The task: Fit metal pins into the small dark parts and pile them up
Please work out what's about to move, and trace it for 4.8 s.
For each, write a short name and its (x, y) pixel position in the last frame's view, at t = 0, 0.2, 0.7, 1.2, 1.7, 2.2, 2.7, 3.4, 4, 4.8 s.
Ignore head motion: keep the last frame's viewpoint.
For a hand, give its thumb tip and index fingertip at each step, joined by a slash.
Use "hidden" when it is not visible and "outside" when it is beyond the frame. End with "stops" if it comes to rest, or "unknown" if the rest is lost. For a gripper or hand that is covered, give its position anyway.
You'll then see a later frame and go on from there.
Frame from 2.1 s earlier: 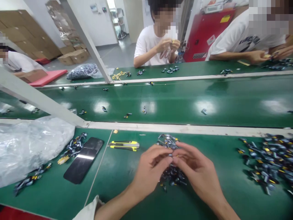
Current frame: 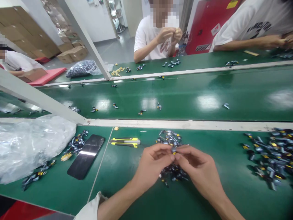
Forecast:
dark blue earbud shell: (174, 151) (175, 151) (176, 155) (175, 153) (172, 150) (176, 151) (177, 154) (180, 158) (180, 166) (188, 175)
left hand: (178, 156)/(179, 152) (178, 156)/(179, 153) (173, 158)/(181, 147) (175, 153)/(177, 153) (167, 153)/(175, 149) (171, 156)/(179, 151) (173, 157)/(180, 152) (179, 164)/(182, 158) (182, 171)/(180, 169) (196, 186)/(192, 156)
right hand: (175, 156)/(174, 155) (176, 155)/(173, 153) (177, 153)/(173, 150) (179, 155)/(175, 151) (176, 153)/(172, 150) (178, 151)/(174, 147) (178, 156)/(177, 153) (182, 161)/(183, 162) (182, 157)/(185, 170) (187, 165)/(188, 176)

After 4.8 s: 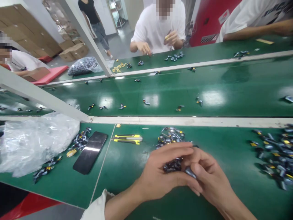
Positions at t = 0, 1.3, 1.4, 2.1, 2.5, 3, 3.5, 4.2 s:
dark blue earbud shell: (190, 173) (182, 160) (182, 158) hidden hidden hidden hidden hidden
dark blue earbud shell: (146, 102) (146, 102) (146, 102) (146, 102) (165, 102) (167, 116) hidden hidden
dark blue earbud shell: (199, 101) (199, 101) (199, 101) (199, 101) (219, 96) hidden hidden hidden
dark blue earbud shell: (180, 108) (180, 108) (180, 108) (180, 108) (180, 108) (221, 110) (202, 123) (162, 149)
left hand: (198, 184)/(194, 153) (183, 164)/(187, 157) (181, 162)/(188, 158) (164, 130)/(168, 127) (167, 103)/(166, 96) (171, 119)/(175, 119) (176, 144)/(176, 144) (170, 146)/(175, 146)
right hand: (189, 163)/(190, 174) (181, 150)/(178, 155) (182, 148)/(177, 148) (178, 123)/(178, 118) (210, 98)/(215, 93) (204, 113)/(200, 116) (175, 149)/(165, 144) (180, 145)/(175, 141)

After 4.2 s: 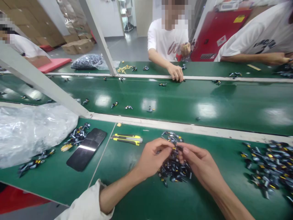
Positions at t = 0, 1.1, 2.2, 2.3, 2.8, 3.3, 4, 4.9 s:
dark blue earbud shell: hidden hidden hidden hidden (168, 163) (172, 163) (180, 164) (205, 168)
dark blue earbud shell: (176, 147) (195, 150) (189, 150) (191, 151) (188, 151) (189, 149) (201, 153) (208, 176)
left hand: (173, 149)/(177, 150) (180, 156)/(181, 153) (176, 158)/(182, 152) (177, 159)/(184, 152) (176, 156)/(183, 150) (176, 157)/(185, 149) (181, 162)/(192, 157) (206, 197)/(197, 184)
right hand: (182, 149)/(176, 145) (181, 155)/(178, 151) (180, 156)/(177, 151) (181, 155)/(178, 150) (180, 153)/(176, 148) (180, 154)/(179, 151) (188, 164)/(186, 162) (192, 172)/(204, 203)

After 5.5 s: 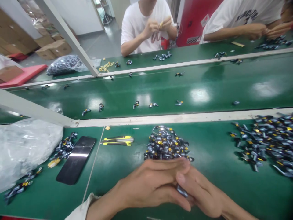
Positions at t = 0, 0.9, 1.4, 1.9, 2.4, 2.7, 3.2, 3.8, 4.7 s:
dark blue earbud shell: hidden hidden hidden (158, 170) (155, 172) (159, 179) (159, 172) hidden hidden
dark blue earbud shell: (182, 191) (179, 182) (183, 173) (176, 163) (176, 160) (180, 166) (178, 158) (183, 179) (180, 174)
left hand: (190, 212)/(201, 164) (190, 193)/(189, 170) (186, 188)/(188, 155) (178, 169)/(179, 154) (175, 161)/(179, 159) (179, 170)/(185, 166) (173, 162)/(181, 158) (190, 192)/(183, 161) (182, 180)/(188, 166)
right hand: (176, 173)/(191, 203) (181, 170)/(181, 200) (188, 168)/(178, 187) (179, 155)/(185, 186) (180, 153)/(182, 180) (184, 163)/(181, 181) (176, 144)/(186, 173) (178, 159)/(186, 189) (180, 160)/(187, 187)

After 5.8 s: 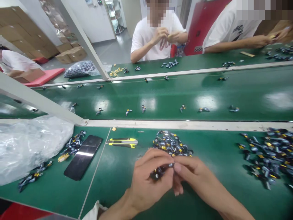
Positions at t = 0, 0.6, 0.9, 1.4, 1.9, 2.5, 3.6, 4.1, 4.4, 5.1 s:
dark blue earbud shell: (157, 174) (174, 159) (174, 160) (175, 161) (176, 161) (181, 169) (187, 181) (181, 181) (184, 200) (181, 169)
left hand: (171, 166)/(177, 162) (173, 163)/(176, 156) (173, 164)/(175, 160) (173, 164)/(178, 158) (174, 166)/(178, 162) (177, 175)/(182, 169) (186, 192)/(189, 182) (188, 192)/(181, 185) outside/(207, 173) (184, 177)/(191, 157)
right hand: (173, 161)/(172, 179) (176, 159)/(176, 161) (173, 158)/(175, 165) (177, 157)/(181, 184) (177, 159)/(183, 183) (180, 169)/(182, 181) (191, 192)/(179, 190) (184, 176)/(184, 199) (184, 193)/outside (183, 160)/(185, 184)

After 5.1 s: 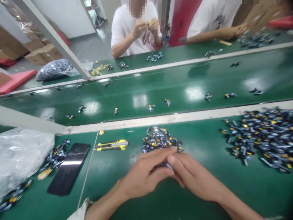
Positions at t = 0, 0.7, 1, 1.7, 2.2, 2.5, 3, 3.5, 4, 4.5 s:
dark blue earbud shell: (229, 95) (238, 92) (240, 92) hidden hidden hidden hidden hidden hidden hidden
dark blue earbud shell: (208, 97) (208, 97) (208, 97) (209, 95) (164, 135) (156, 133) (164, 143) (166, 143) (163, 146) (162, 145)
dark blue earbud shell: (168, 102) (168, 102) hidden hidden hidden hidden (143, 156) (140, 157) (139, 154) hidden
left hand: (171, 173)/(177, 152) (167, 105)/(168, 102) (179, 105)/(178, 100) (162, 109)/(160, 105) (164, 138)/(165, 131) (154, 139)/(153, 132) (157, 150)/(163, 143) (155, 149)/(162, 141) (155, 146)/(159, 142) (157, 148)/(159, 148)
right hand: (169, 157)/(174, 179) (228, 88)/(235, 83) (245, 85)/(252, 81) (207, 98)/(209, 93) (168, 146)/(166, 147) (158, 142)/(154, 134) (159, 149)/(154, 143) (159, 149)/(158, 146) stops

